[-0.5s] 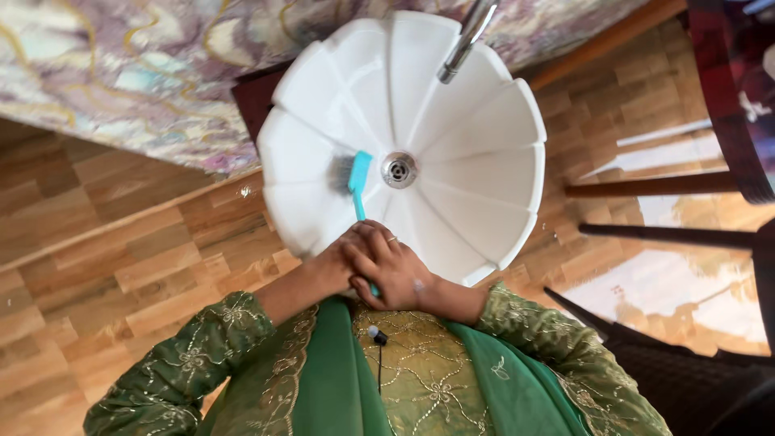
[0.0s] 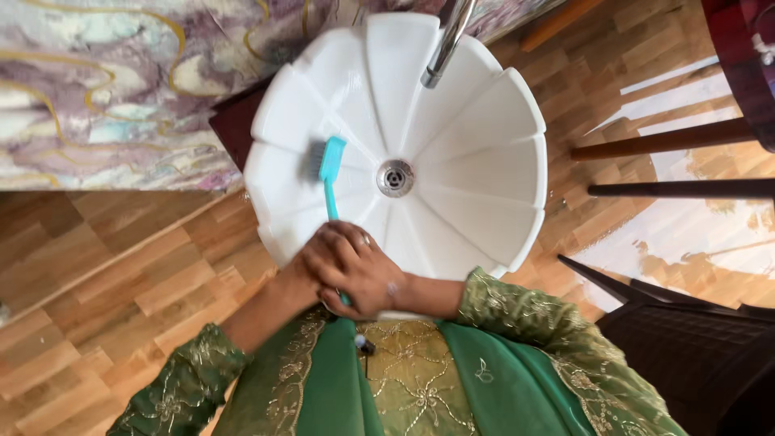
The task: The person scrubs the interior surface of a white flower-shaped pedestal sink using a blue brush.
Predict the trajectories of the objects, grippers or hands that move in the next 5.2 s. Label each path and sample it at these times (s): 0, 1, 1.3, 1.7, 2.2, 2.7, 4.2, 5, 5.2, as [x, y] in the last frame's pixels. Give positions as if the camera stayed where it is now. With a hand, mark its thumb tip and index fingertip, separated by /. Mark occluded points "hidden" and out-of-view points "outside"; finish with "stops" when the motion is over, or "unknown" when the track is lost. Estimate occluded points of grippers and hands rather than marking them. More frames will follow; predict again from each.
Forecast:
blue scrub brush: [332, 208] [323, 131] [291, 188] [316, 202] [308, 239] [368, 250] [356, 189] [368, 216] [358, 239]
left hand: [359, 256]/[371, 224] [333, 193]/[347, 174] [300, 251]/[327, 236] [304, 245]/[329, 230] [309, 236]/[333, 220] [320, 261]/[344, 244] [339, 230]/[359, 220] [332, 238]/[351, 232] [317, 247]/[342, 243]
right hand: [328, 285]/[308, 242] [293, 206]/[284, 157] [277, 258]/[271, 209] [271, 256]/[279, 212] [285, 242]/[295, 225] [308, 273]/[325, 261] [309, 228]/[322, 199] [311, 230]/[321, 217] [299, 248]/[314, 240]

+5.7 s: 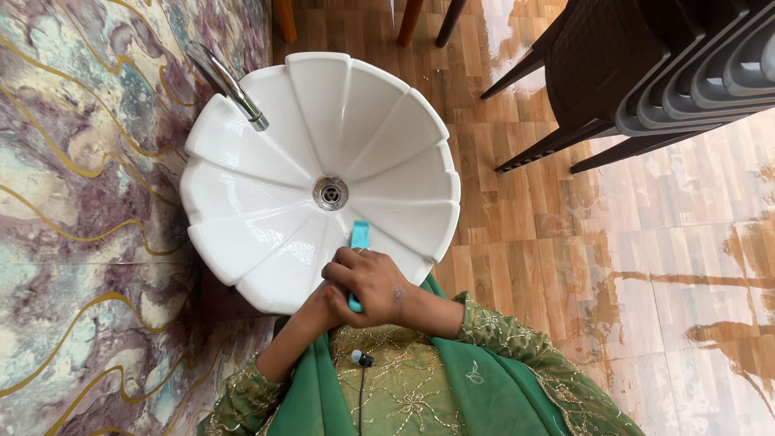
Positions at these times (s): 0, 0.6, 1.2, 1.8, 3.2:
blue scrub brush: [358, 251] [356, 243] [360, 243] [352, 223] [385, 247]
left hand: [364, 299]/[367, 271] [363, 291]/[366, 272] [372, 295]/[374, 274] [366, 262]/[365, 245] [383, 288]/[389, 267]
right hand: [335, 294]/[334, 281] [331, 285]/[330, 274] [338, 287]/[337, 274] [351, 264]/[341, 249] [368, 289]/[361, 275]

